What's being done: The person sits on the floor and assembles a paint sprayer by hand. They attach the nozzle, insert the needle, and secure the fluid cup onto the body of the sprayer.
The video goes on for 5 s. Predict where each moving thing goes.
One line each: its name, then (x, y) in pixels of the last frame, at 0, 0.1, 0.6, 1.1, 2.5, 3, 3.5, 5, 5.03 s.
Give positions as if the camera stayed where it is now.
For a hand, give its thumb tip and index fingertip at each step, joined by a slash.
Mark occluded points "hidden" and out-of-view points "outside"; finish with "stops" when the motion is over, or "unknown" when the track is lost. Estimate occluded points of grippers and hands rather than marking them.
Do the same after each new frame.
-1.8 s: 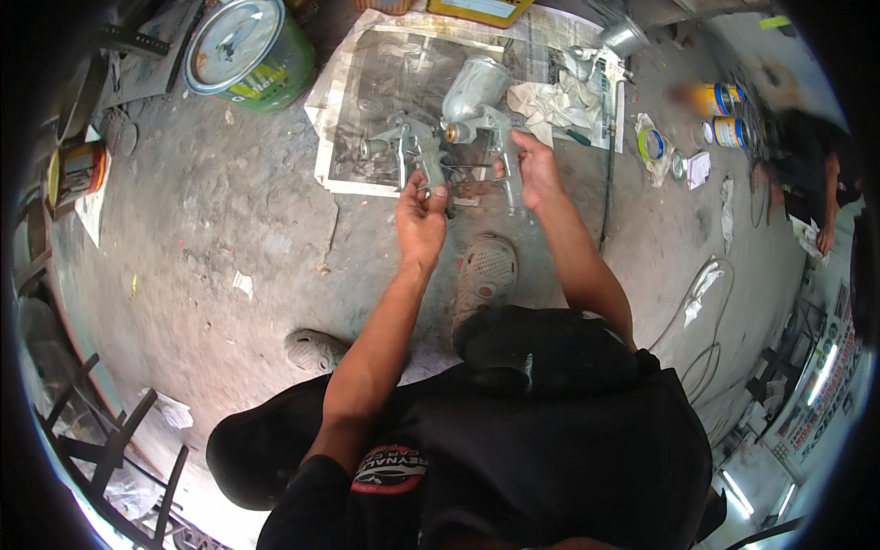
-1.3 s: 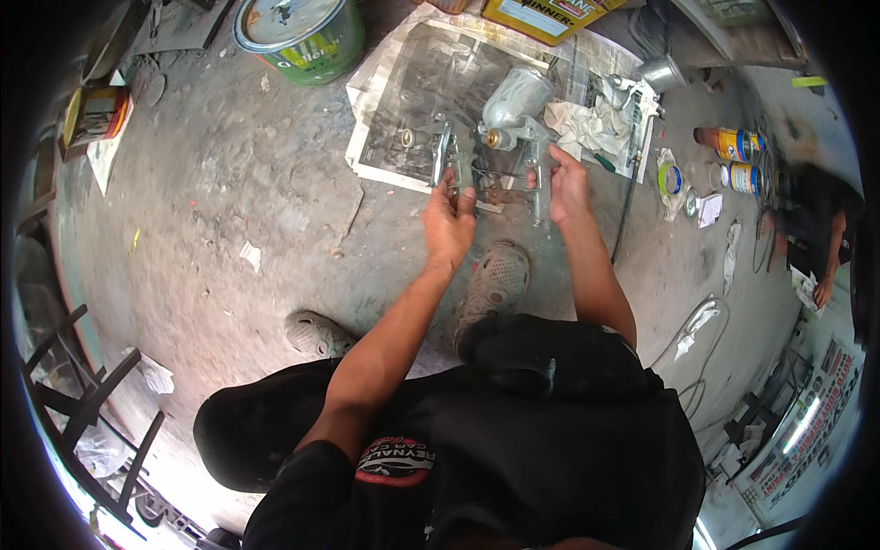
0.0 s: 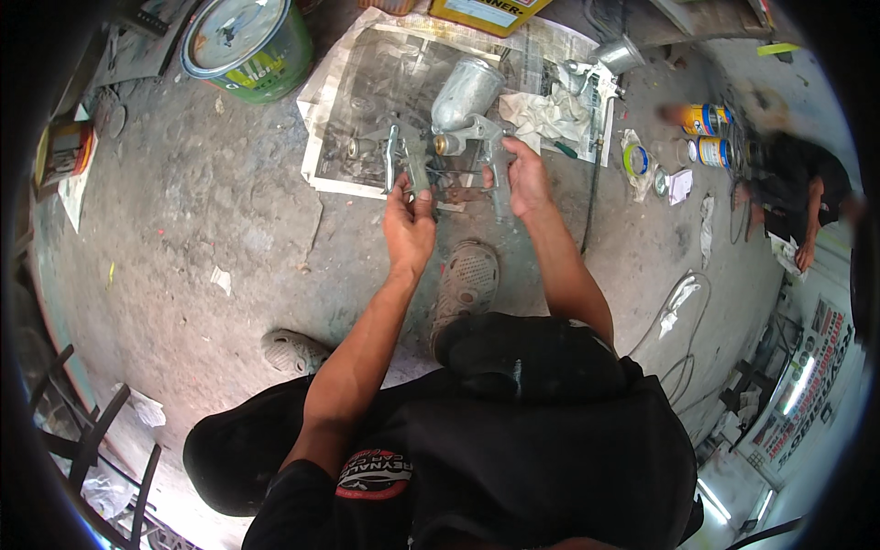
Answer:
bare metal spray gun body: (411, 144) (411, 144) (413, 143) (409, 148) (360, 174) (364, 167) (371, 166) stops
spray gun with silver cup: (476, 115) (479, 115) (488, 115) (502, 113) (506, 81) (492, 86) stops
left hand: (425, 192)/(410, 175) (425, 193)/(410, 176) (425, 193)/(410, 177) (423, 194)/(409, 180) (364, 218)/(357, 211) (368, 204)/(362, 201) (377, 203)/(371, 196) stops
right hand: (507, 139)/(491, 144) (507, 139)/(495, 144) (502, 144)/(499, 144) (509, 141)/(511, 140) (506, 107)/(509, 104) (490, 117)/(499, 113) (488, 110)/(500, 104) stops

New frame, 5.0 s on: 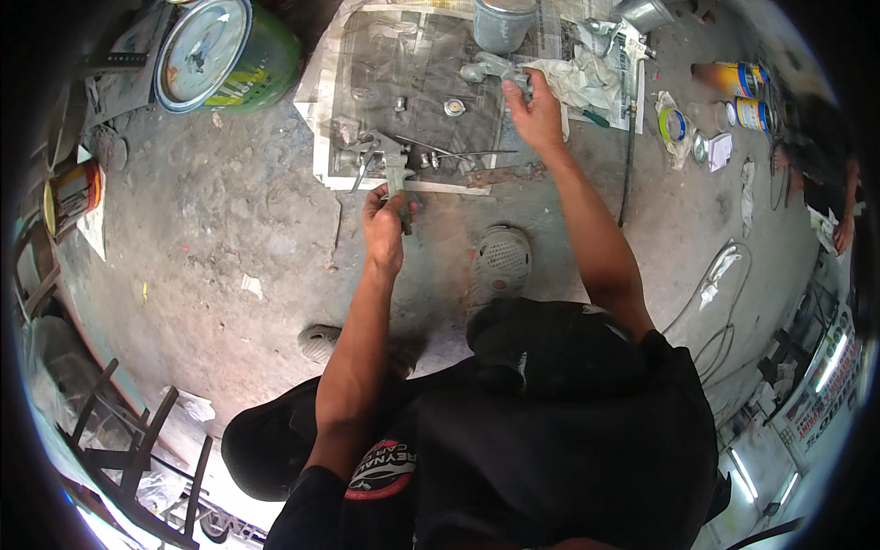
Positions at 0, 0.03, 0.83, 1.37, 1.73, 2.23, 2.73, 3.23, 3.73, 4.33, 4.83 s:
bare metal spray gun body: (392, 157) (393, 156) (392, 154) (393, 156) (398, 155) (402, 161) (438, 148) (423, 173) (433, 134) (389, 144) (383, 142)
left hand: (400, 193)/(396, 185) (400, 193)/(396, 185) (400, 189)/(395, 183) (401, 187)/(397, 182) (410, 182)/(400, 173) (409, 195)/(399, 185) (371, 187)/(376, 189) (377, 187)/(382, 193) (367, 198)/(370, 200) (406, 198)/(400, 182) (392, 187)/(380, 172)
right hand: (505, 82)/(520, 74) (505, 82)/(520, 74) (506, 82)/(521, 73) (505, 82)/(521, 72) (506, 83)/(521, 72) (427, 186)/(436, 183) (437, 168)/(431, 188) (434, 181)/(427, 204) (423, 162)/(430, 174) (429, 156)/(437, 142) (498, 99)/(510, 86)

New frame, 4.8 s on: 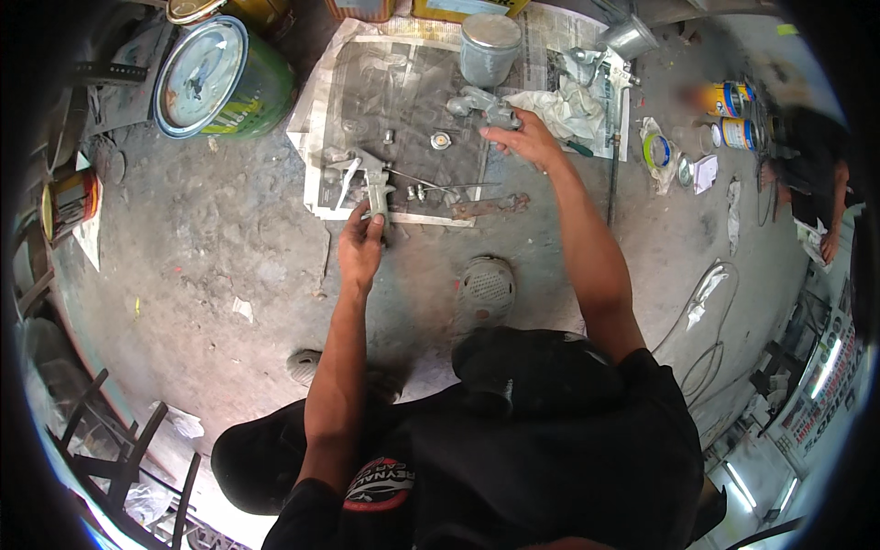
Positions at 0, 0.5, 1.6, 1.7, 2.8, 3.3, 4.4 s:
bare metal spray gun body: (373, 172) (378, 174) (427, 184) (425, 183) (424, 175) (425, 178) (420, 185)
left hand: (380, 218)/(370, 202) (380, 214)/(374, 206) (396, 243)/(378, 250) (374, 220)/(356, 223) (364, 203)/(376, 194) stops
right hand: (484, 132)/(498, 117) (486, 127)/(512, 117) (430, 198)/(403, 217) (431, 195)/(404, 217) (444, 177)/(412, 208) (449, 173)/(414, 203) (426, 203)/(402, 221)

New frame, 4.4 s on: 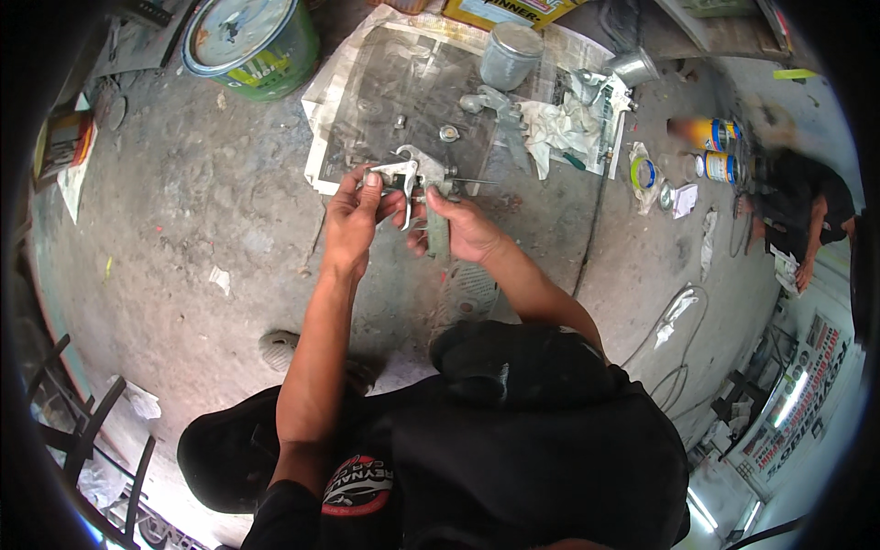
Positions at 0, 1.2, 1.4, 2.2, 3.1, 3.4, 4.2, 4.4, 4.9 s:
bare metal spray gun body: (428, 169) (419, 161) (409, 165) (399, 171) (403, 176) (405, 177) (378, 183) (370, 180) (369, 183)
spray gun with silver cup: (502, 89) (502, 89) (502, 89) (503, 77) (488, 114) (491, 111) (528, 89) (512, 95) (507, 98)
left hand: (375, 175)/(380, 169) (364, 175)/(371, 177) (354, 176)/(368, 175) (347, 178)/(356, 182) (350, 180)/(361, 185) (350, 179)/(364, 184) (328, 190)/(339, 191) (319, 190)/(331, 189) (317, 189)/(328, 191)
right hand: (432, 186)/(403, 202) (447, 184)/(422, 195) (434, 192)/(412, 199) (500, 121)/(500, 123) (533, 139)/(512, 174) (533, 137)/(511, 169) (522, 115)/(517, 139) (509, 120)/(514, 133) (509, 149)/(534, 135)

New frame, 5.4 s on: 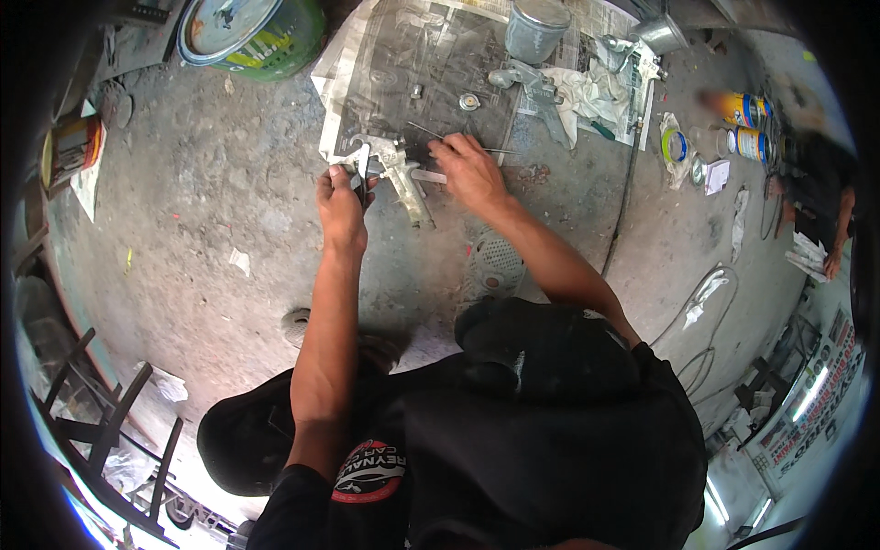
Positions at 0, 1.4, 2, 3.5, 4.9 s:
bare metal spray gun body: (390, 157) (399, 155) (392, 160) (439, 149) (370, 169)
thin metal sprayer needle: (437, 136) (463, 144) (449, 143) (461, 158) (487, 125)
left hand: (335, 166)/(347, 167) (346, 164)/(365, 163) (351, 165)/(375, 160) (404, 157)/(380, 138) (352, 159)/(382, 164)
right hand: (448, 163)/(436, 145) (502, 149)/(499, 142) (455, 158)/(458, 157) (437, 177)/(444, 177) (477, 131)/(486, 118)

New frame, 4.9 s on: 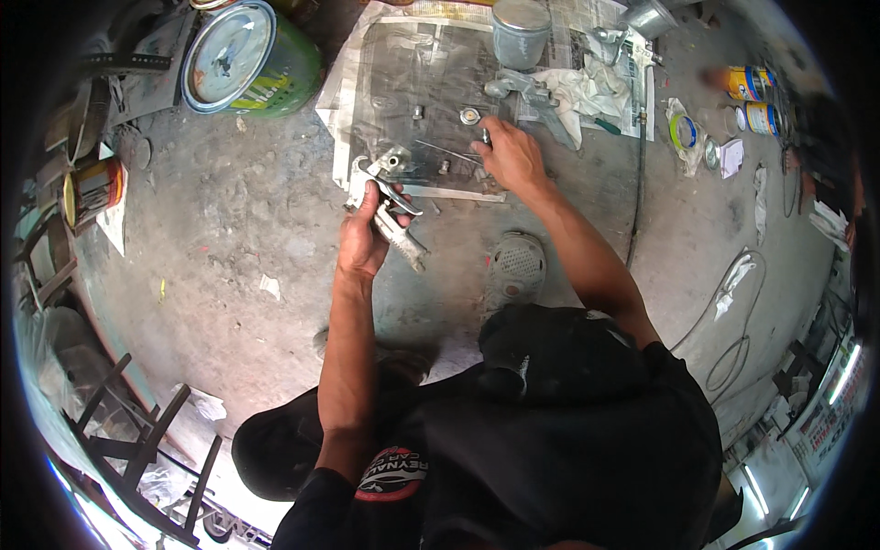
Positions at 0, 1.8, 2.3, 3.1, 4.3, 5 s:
bare metal spray gun body: (381, 192) (362, 178) (380, 182) (397, 163) (423, 155) (433, 159)
thin metal sprayer needle: (487, 137) (487, 136) (424, 181) (428, 176) (443, 168) (455, 176)
left hand: (362, 185)/(391, 186) (335, 181)/(370, 171) (370, 173)/(348, 157) (409, 180)/(401, 175) (435, 184)/(404, 170) (440, 191)/(399, 167)
right hand: (481, 144)/(488, 130) (480, 159)/(483, 160) (456, 190)/(451, 182) (443, 179)/(441, 168) (451, 175)/(452, 166) (458, 175)/(453, 176)

